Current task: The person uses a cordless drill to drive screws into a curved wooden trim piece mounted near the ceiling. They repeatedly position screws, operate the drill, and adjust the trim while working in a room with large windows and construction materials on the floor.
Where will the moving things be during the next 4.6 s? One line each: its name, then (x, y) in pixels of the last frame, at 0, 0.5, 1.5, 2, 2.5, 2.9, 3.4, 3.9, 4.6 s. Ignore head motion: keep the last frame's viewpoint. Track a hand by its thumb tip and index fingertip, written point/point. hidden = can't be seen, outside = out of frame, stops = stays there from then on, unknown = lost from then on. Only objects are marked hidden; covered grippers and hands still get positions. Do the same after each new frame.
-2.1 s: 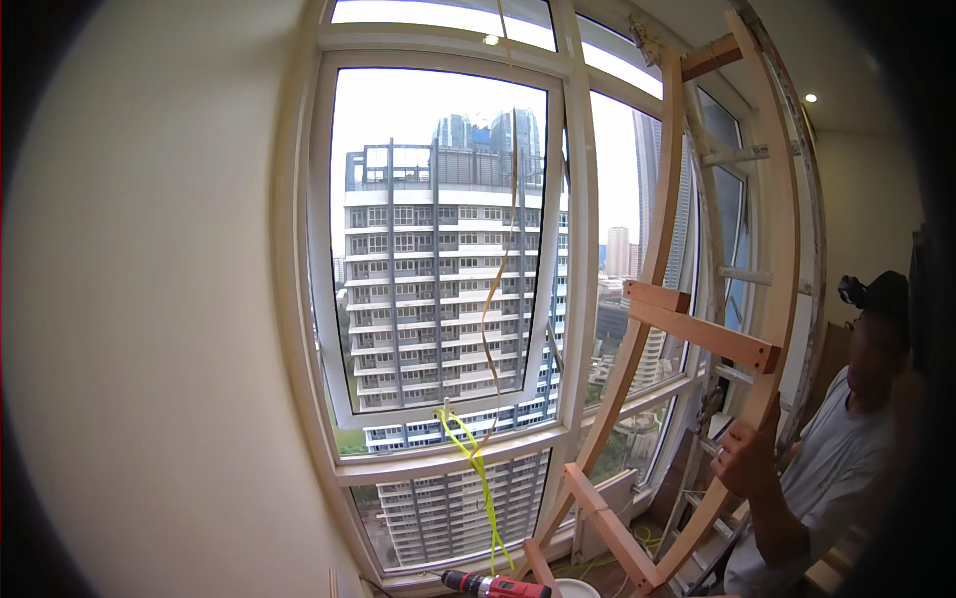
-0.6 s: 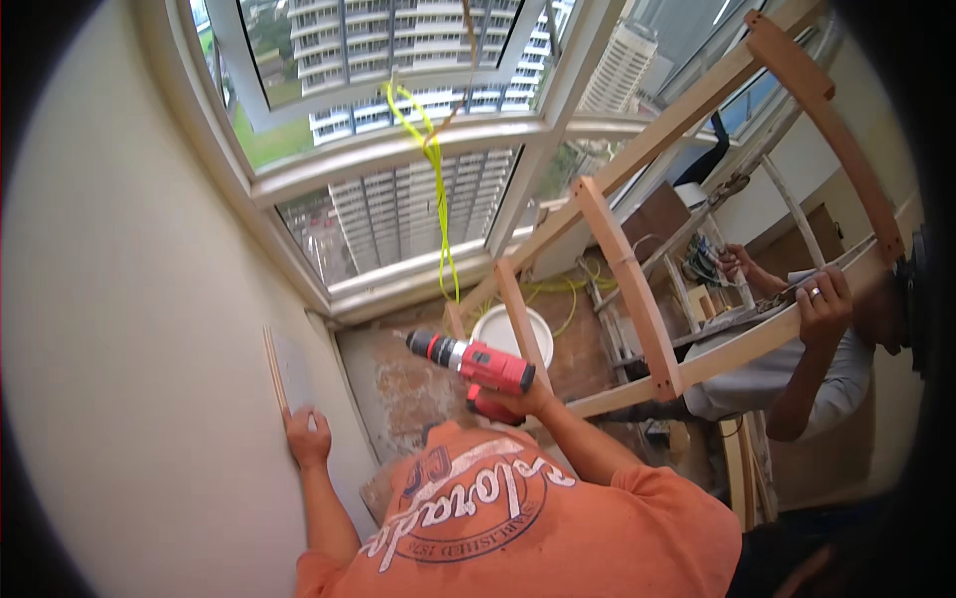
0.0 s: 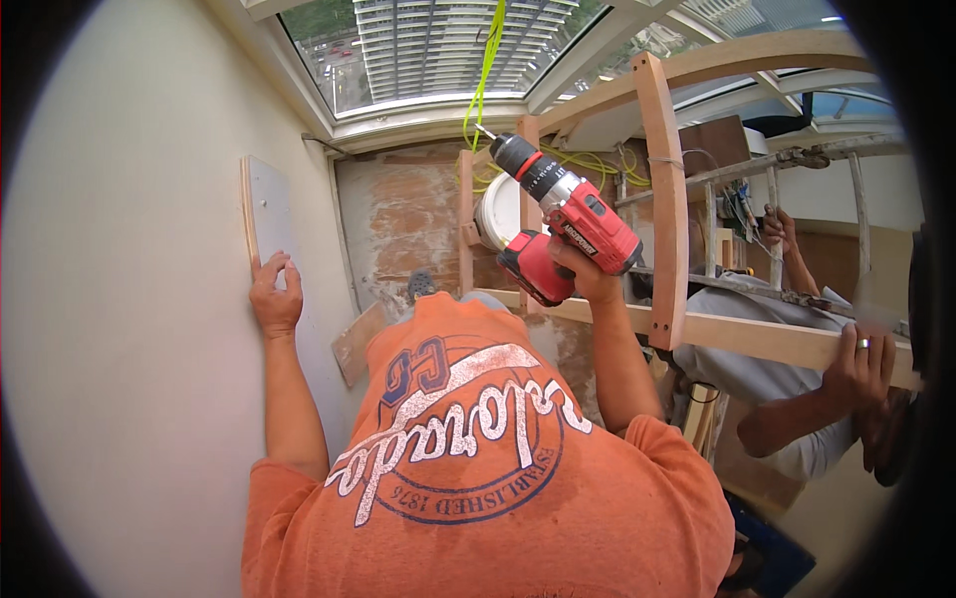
red cordless drill: (580, 221) (580, 222) (440, 307) (454, 303) (469, 290) (525, 249) (537, 222) (526, 164) (388, 171)
right hand: (555, 250)/(556, 226) (557, 249)/(557, 224) (445, 339)/(437, 290) (456, 332)/(455, 297) (466, 317)/(460, 286) (502, 281)/(497, 255) (509, 251)/(510, 224) (502, 206)/(492, 168) (393, 213)/(385, 176)

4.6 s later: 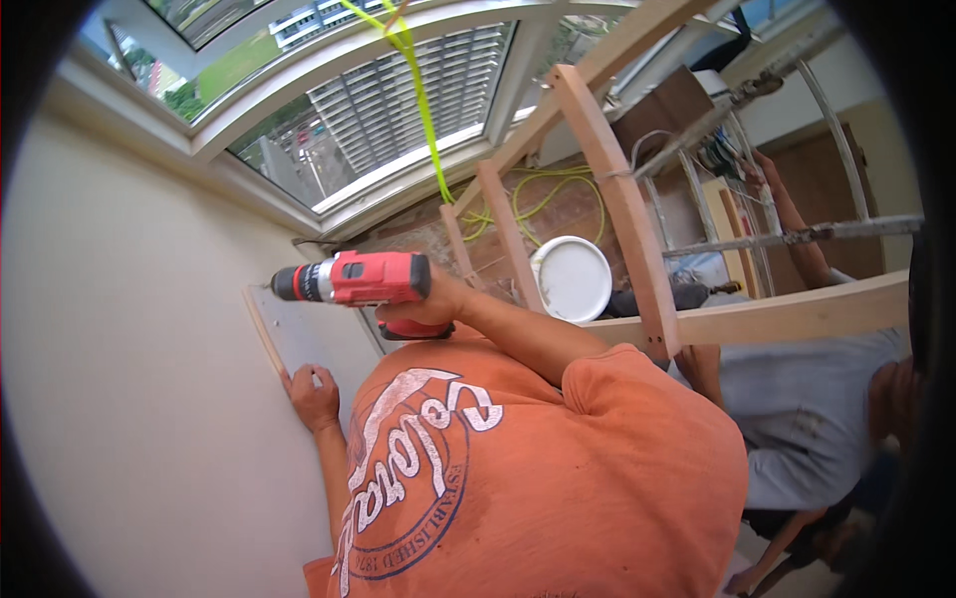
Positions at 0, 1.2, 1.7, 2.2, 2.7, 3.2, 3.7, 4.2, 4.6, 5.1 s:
red cordless drill: (367, 280) (352, 305) (360, 306) (381, 288) (352, 282) (361, 278) (349, 299) (368, 274) (364, 276) (389, 301)
left hand: (314, 368)/(315, 371) (319, 353)/(319, 354) (315, 351)/(315, 351) (329, 362)/(330, 365) (343, 388)/(342, 389) (357, 400)/(357, 406) (355, 404)/(355, 408) (350, 392)/(351, 401) (378, 375)/(373, 372) (428, 262)/(407, 260)
right hand: (384, 316)/(366, 285) (373, 327)/(365, 308) (377, 325)/(372, 305) (393, 316)/(383, 295) (370, 307)/(354, 289) (380, 302)/(362, 290) (373, 317)/(365, 304) (381, 305)/(371, 298) (396, 296)/(380, 287) (418, 272)/(380, 295)

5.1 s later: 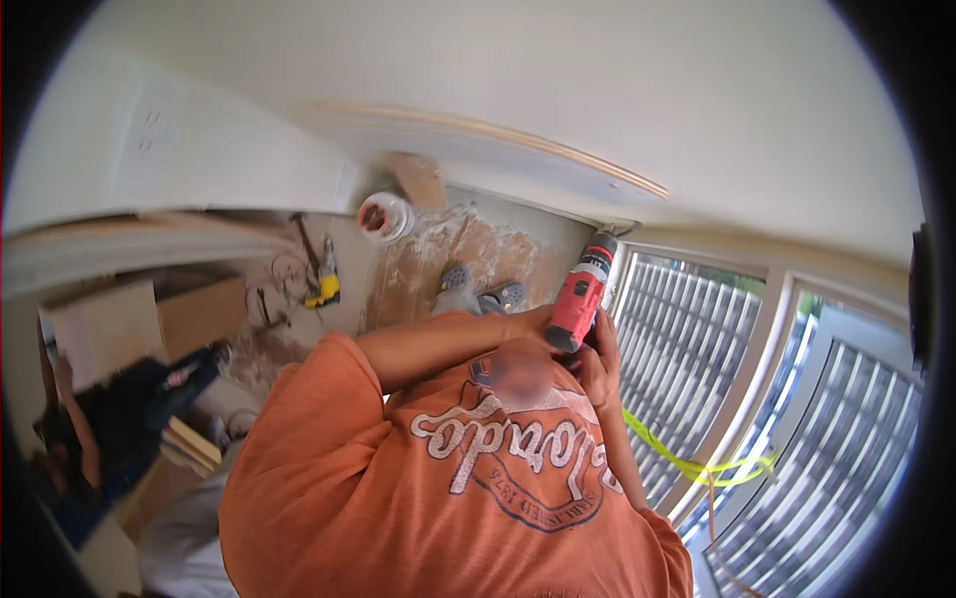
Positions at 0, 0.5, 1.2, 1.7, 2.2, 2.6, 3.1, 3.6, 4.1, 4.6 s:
red cordless drill: (580, 299) (532, 269) (585, 300) (609, 284) (611, 288) (616, 280) (612, 280) stops
left hand: (578, 353)/(590, 336) (546, 312)/(534, 272) (563, 302)/(565, 287) (586, 279)/(592, 261) (594, 296)/(603, 256) (594, 283)/(604, 248) (594, 276)/(598, 250) (591, 272)/(592, 265) (597, 278)/(595, 270) (594, 282)/(591, 272)
right hand: (586, 350)/(595, 302) (572, 288)/(565, 249) (610, 255)/(597, 264) (629, 238)/(622, 246) (626, 244)/(621, 252) (630, 234)/(624, 239) (630, 235)/(622, 238) (629, 234)/(622, 238) (625, 239)/(620, 239) (641, 210)/(632, 216)

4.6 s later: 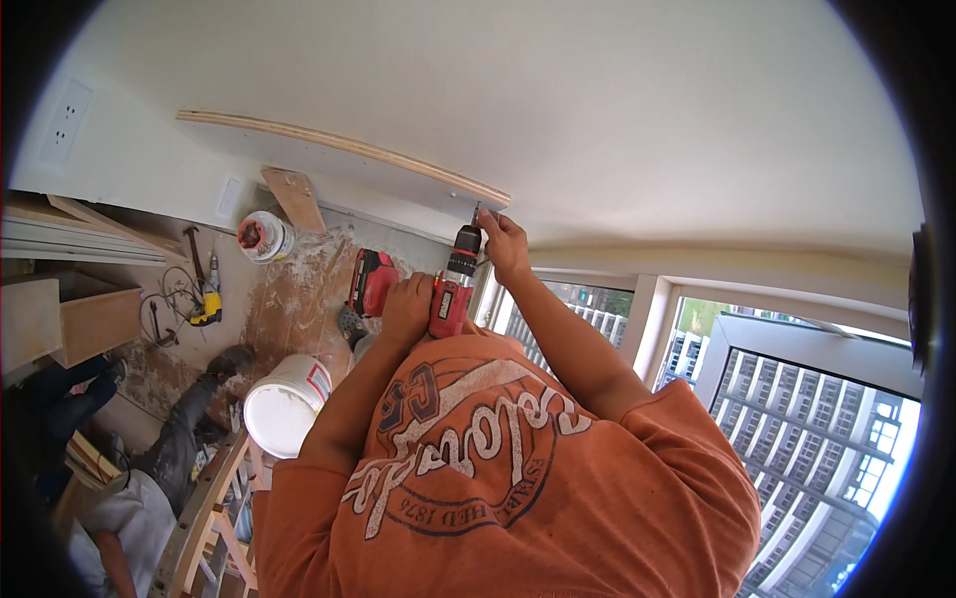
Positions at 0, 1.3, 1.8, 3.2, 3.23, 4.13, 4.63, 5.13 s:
red cordless drill: (451, 296) (382, 321) (294, 324) (266, 379) (266, 378) (270, 374) (281, 373) (277, 380)
metal screw: (478, 208) (491, 236) hidden (487, 214) (489, 215) (485, 213) hidden hidden
left hand: (433, 294)/(430, 283) (376, 324)/(375, 301) (299, 349)/(293, 334) (288, 382)/(279, 383) (288, 381)/(279, 382) (289, 397)/(282, 397) (297, 391)/(291, 386) (293, 391)/(290, 394)
right hand: (483, 212)/(476, 221) (455, 232)/(451, 245) (652, 320)/(655, 325) (470, 220)/(466, 217) (470, 219)/(466, 218) (470, 209)/(467, 212) (480, 204)/(480, 203) (474, 203)/(472, 201)

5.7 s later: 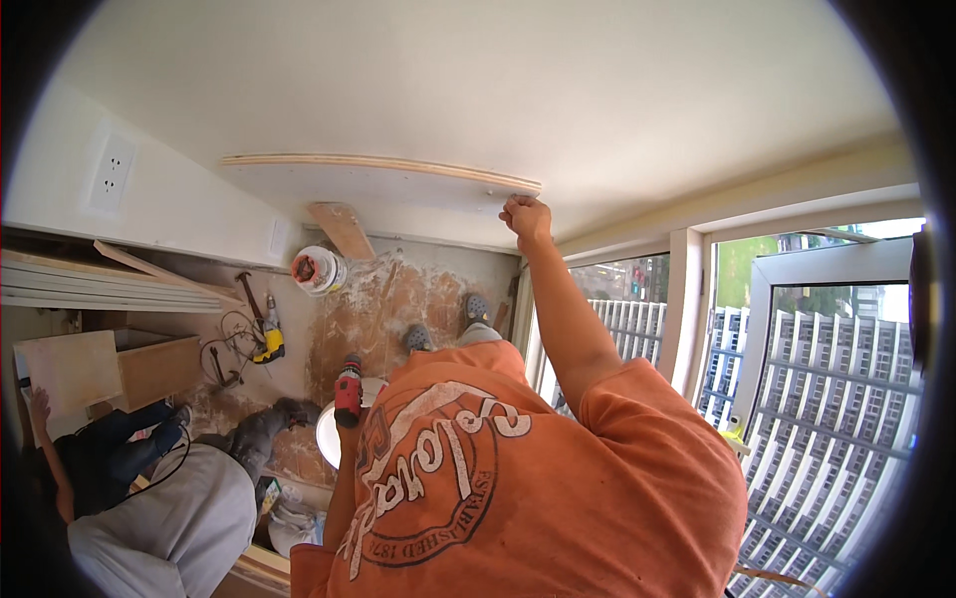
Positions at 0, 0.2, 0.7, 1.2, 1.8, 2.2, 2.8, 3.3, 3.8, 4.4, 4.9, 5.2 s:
red cordless drill: (348, 395) (347, 398) (343, 398) (346, 392) (350, 360) (370, 351) (433, 331) (472, 326) (478, 321) (486, 311) (495, 305) (493, 304)
metal screw: hidden hidden hidden hidden hidden hidden (522, 231) (514, 225) (509, 222) (506, 208) (512, 200) (510, 199)
left hand: (361, 396)/(357, 399) (360, 398)/(356, 400) (355, 411)/(350, 411) (365, 377)/(359, 374) (367, 364)/(360, 356) (391, 372)/(383, 366) (435, 343)/(434, 326) (468, 334)/(462, 311) (476, 327)/(477, 314) (479, 317)/(470, 294) (482, 307)/(479, 287) (479, 304)/(477, 287)
right hand: (507, 199)/(506, 200) (506, 200)/(505, 199) (515, 201)/(515, 207) (483, 246)/(490, 244) (695, 282)/(695, 280) (693, 289)/(694, 284) (518, 237)/(513, 231) (510, 231)/(506, 231) (505, 231)/(503, 229) (503, 216)/(500, 215) (507, 210)/(504, 211) (507, 208)/(503, 209)

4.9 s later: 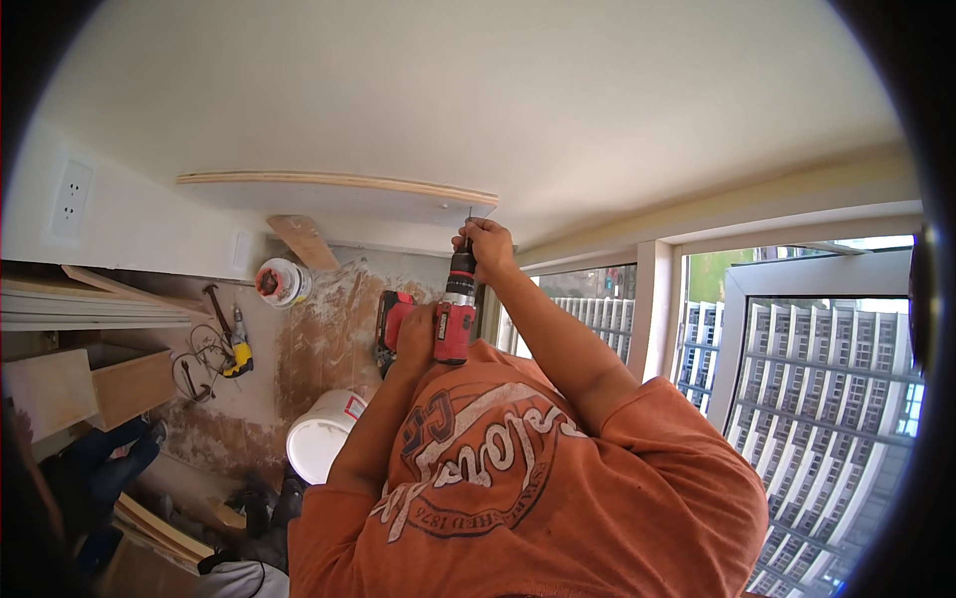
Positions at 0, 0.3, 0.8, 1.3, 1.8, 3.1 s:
red cordless drill: (454, 321) (453, 321) (455, 320) (456, 316) (455, 315) (458, 295)
left hand: (441, 324)/(438, 304) (438, 321)/(436, 303) (440, 320)/(438, 304) (442, 319)/(439, 303) (440, 314)/(438, 298) (441, 301)/(443, 285)
right hand: (466, 222)/(463, 223) (465, 221)/(462, 222) (470, 223)/(463, 222) (466, 220)/(457, 221) (448, 256)/(456, 259) (447, 263)/(462, 260)

